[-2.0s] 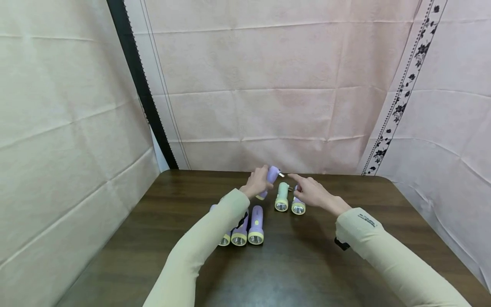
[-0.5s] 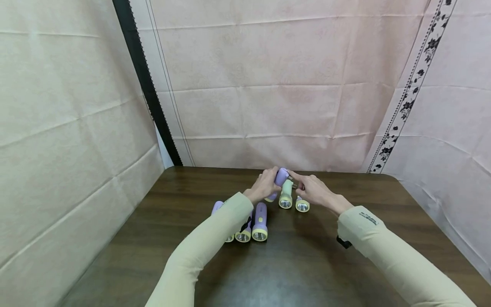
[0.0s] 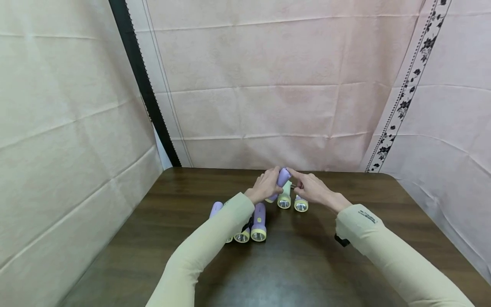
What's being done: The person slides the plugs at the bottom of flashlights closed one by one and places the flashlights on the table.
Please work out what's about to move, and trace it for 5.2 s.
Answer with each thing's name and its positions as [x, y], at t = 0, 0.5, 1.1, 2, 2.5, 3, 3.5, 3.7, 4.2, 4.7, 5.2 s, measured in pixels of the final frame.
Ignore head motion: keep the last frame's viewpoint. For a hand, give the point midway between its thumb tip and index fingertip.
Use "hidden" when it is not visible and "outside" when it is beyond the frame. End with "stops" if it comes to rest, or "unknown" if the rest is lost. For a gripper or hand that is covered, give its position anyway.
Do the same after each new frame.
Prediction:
purple flashlight with yellow rim: [278, 184] [276, 206] [275, 222] stops
mint green flashlight: [285, 194] [285, 194] [285, 194] [285, 194] [286, 195] [285, 190] [281, 175] stops
left hand: [280, 181] [280, 190] [280, 209] [286, 199] [288, 190] [286, 185] [283, 171] [282, 171] [282, 172] [284, 174] [285, 175]
right hand: [289, 178] [290, 175] [292, 179] [294, 178] [302, 179] [304, 180] [300, 175] [299, 175] stops

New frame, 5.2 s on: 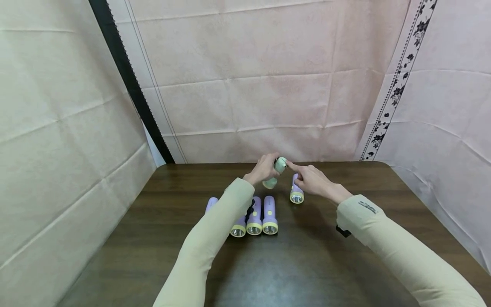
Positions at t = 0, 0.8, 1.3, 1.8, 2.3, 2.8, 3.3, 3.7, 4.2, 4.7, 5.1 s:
mint green flashlight: [275, 172] [275, 179] [285, 208] [286, 215] stops
purple flashlight with yellow rim: [296, 189] [296, 189] [296, 189] [296, 189] [296, 189] [297, 190] [298, 187] [291, 171] [283, 170] stops
left hand: [279, 169] [280, 168] [288, 193] [290, 202] [293, 202] [300, 181] [298, 181] [293, 169] [284, 168] stops
right hand: [289, 170] [289, 163] [292, 163] [295, 165] [298, 165] [306, 164] [310, 166] [307, 165] [298, 170] stops

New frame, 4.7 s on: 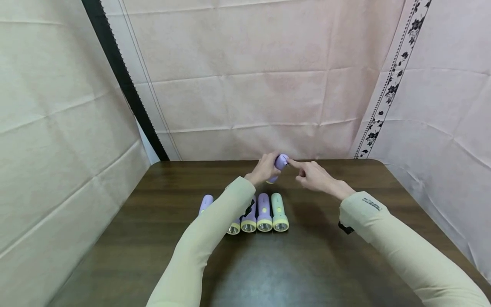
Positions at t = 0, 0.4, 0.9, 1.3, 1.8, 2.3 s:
purple flashlight with yellow rim: [277, 168] [278, 170] [277, 170] [258, 170] [221, 174] [197, 190]
left hand: [279, 165] [281, 167] [280, 167] [262, 163] [227, 165] [204, 176]

